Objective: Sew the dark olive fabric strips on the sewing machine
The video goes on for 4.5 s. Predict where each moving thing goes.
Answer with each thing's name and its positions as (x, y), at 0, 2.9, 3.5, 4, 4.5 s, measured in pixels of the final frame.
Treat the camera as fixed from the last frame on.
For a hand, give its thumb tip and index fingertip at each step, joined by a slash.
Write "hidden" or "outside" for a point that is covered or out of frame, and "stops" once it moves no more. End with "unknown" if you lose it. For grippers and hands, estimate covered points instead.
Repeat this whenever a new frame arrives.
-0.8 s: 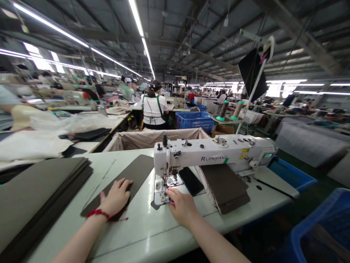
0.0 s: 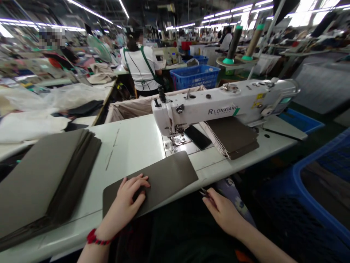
dark olive fabric strip: (153, 184) (28, 187) stops
dark olive fabric strip: (232, 134) (172, 204) (169, 184) (168, 182) (167, 181)
small thread snips: (205, 194) hidden (177, 158) stops
left hand: (143, 193)/(147, 188) (174, 195)/(176, 174) (166, 165)/(169, 151) unknown
right hand: (206, 199)/(208, 203) (166, 260)/(166, 258) (181, 160)/(174, 151) stops

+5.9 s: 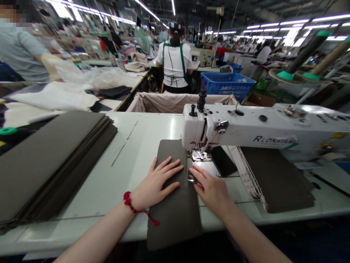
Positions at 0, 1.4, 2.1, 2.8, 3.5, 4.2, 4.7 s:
dark olive fabric strip: (175, 193) (172, 146) (172, 142) (171, 138) (171, 137) (164, 155) (150, 205)
small thread snips: (195, 182) (193, 180) (194, 181) (194, 181) (194, 181) (196, 179) (223, 197)
right hand: (197, 183)/(191, 169) (197, 183)/(190, 170) (198, 183)/(190, 171) (198, 183)/(190, 171) (199, 183)/(190, 171) (199, 184)/(192, 172) (219, 197)/(211, 191)

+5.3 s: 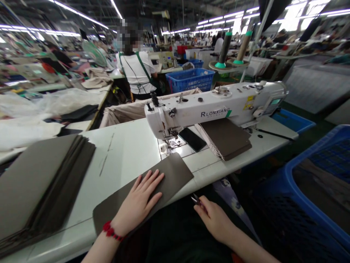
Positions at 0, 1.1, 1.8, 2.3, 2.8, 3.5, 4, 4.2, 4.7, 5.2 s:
dark olive fabric strip: (149, 191) (153, 196) (32, 187) (33, 189) (19, 191) stops
dark olive fabric strip: (227, 135) (227, 135) (227, 135) (224, 134) (176, 199) (161, 190) (162, 186) (162, 185) (161, 184) (157, 179)
small thread snips: (197, 201) (201, 182) (219, 166) (233, 153) (203, 157) (172, 162) stops
left hand: (158, 193)/(161, 175) (147, 195)/(143, 188) (8, 167)/outside (76, 175)/(60, 158) (168, 201)/(169, 180) (158, 172)/(161, 159) stops
right hand: (197, 207)/(201, 212) (201, 185)/(198, 174) unknown

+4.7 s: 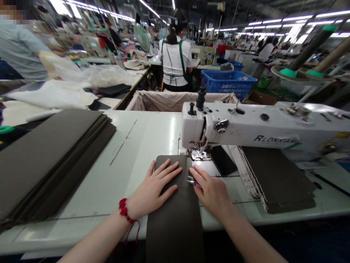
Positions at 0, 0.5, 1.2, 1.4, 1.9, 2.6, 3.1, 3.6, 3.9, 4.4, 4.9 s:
dark olive fabric strip: (173, 206) (171, 198) (172, 174) (173, 165) (171, 151) (171, 137) (171, 137) (171, 137) (171, 132) (134, 182) (153, 207)
small thread snips: (193, 182) (194, 183) (193, 182) (193, 183) (194, 183) (193, 183) (193, 183) (195, 182) (195, 181) (197, 185) (228, 250)
right hand: (197, 184)/(191, 169) (197, 184)/(191, 170) (197, 184)/(191, 170) (198, 184)/(191, 170) (198, 184)/(191, 170) (198, 184)/(191, 170) (198, 185)/(191, 171) (198, 185)/(192, 171) (198, 185)/(192, 172) (203, 191)/(198, 177) (228, 257)/(226, 257)

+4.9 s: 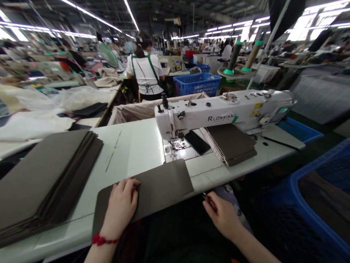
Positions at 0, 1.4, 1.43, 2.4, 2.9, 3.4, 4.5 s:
dark olive fabric strip: (149, 190) hidden hidden (30, 183) stops
dark olive fabric strip: (231, 141) (231, 141) (231, 141) (164, 198) (164, 191) (164, 187) (164, 183)
small thread snips: (208, 199) (229, 163) (230, 163) (194, 169) (179, 172) stops
right hand: (208, 202)/(208, 204) (226, 161)/(227, 146) (226, 161)/(227, 146) unknown

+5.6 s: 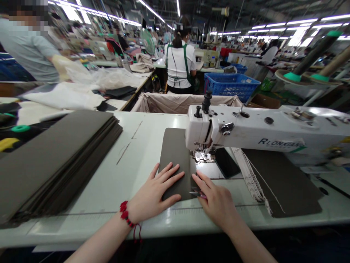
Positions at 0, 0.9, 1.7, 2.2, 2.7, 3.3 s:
dark olive fabric strip: (176, 164) (175, 141) (175, 138) (175, 138) (161, 160) (139, 193)
small thread snips: (198, 194) (199, 193) (199, 193) (199, 192) (198, 192) (208, 189)
left hand: (179, 196)/(185, 173) (179, 193)/(182, 169) (179, 192)/(183, 169) (178, 189)/(181, 167) unknown
right hand: (202, 193)/(194, 176) (204, 194)/(195, 176) (204, 194)/(195, 176) (204, 194)/(195, 176) (204, 195)/(195, 177) (210, 192)/(202, 181)

